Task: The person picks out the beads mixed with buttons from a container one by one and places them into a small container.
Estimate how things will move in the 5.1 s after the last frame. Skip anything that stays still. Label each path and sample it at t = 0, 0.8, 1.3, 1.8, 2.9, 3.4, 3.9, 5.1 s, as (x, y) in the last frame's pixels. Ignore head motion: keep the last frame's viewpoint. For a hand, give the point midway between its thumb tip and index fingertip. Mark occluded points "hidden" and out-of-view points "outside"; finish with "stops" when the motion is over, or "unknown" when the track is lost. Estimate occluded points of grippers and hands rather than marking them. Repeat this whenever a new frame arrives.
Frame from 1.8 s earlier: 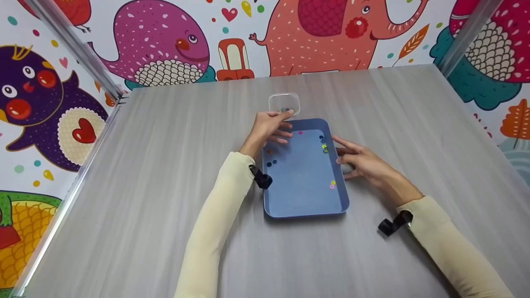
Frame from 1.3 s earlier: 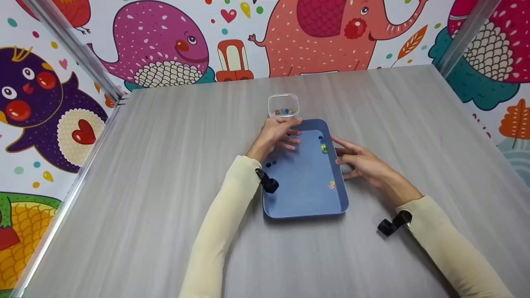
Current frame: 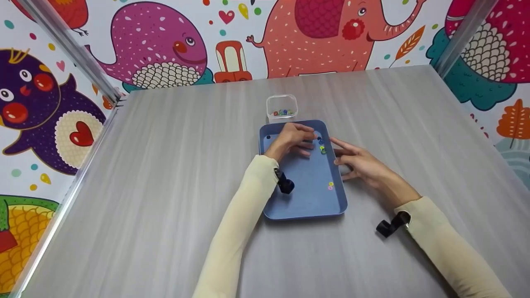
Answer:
blue bead: (320, 142) hidden hidden hidden (321, 141) (319, 138) (318, 133) (310, 118)
left hand: (314, 138) (318, 141) (320, 141) (319, 141) (321, 144) (319, 142) (319, 138) (311, 120)

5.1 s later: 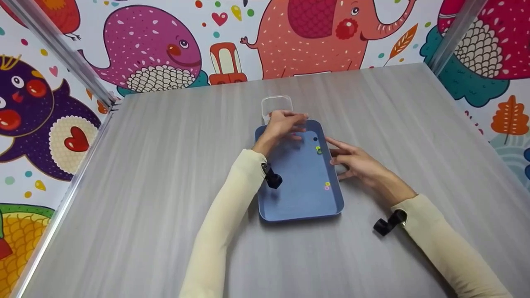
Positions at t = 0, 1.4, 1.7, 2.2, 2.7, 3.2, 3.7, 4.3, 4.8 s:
blue bead: (306, 118) (281, 109) (278, 110) (278, 111) hidden hidden hidden hidden hidden
left hand: (307, 120) (280, 113) (277, 113) (278, 116) (278, 115) (287, 121) (297, 130) (307, 140) (312, 148)

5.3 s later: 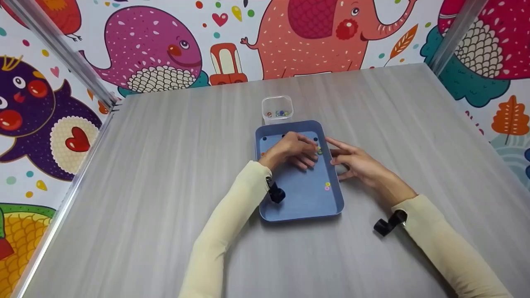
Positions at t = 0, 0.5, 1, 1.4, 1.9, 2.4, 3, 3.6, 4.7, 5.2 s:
green bead: (320, 152) (320, 152) (320, 153) (320, 153) (315, 147) (311, 140) (305, 133) (292, 122) (275, 112) (275, 113)
left hand: (317, 151) (318, 153) (319, 156) (320, 157) (314, 151) (311, 145) (305, 136) (292, 126) (276, 117) (273, 118)

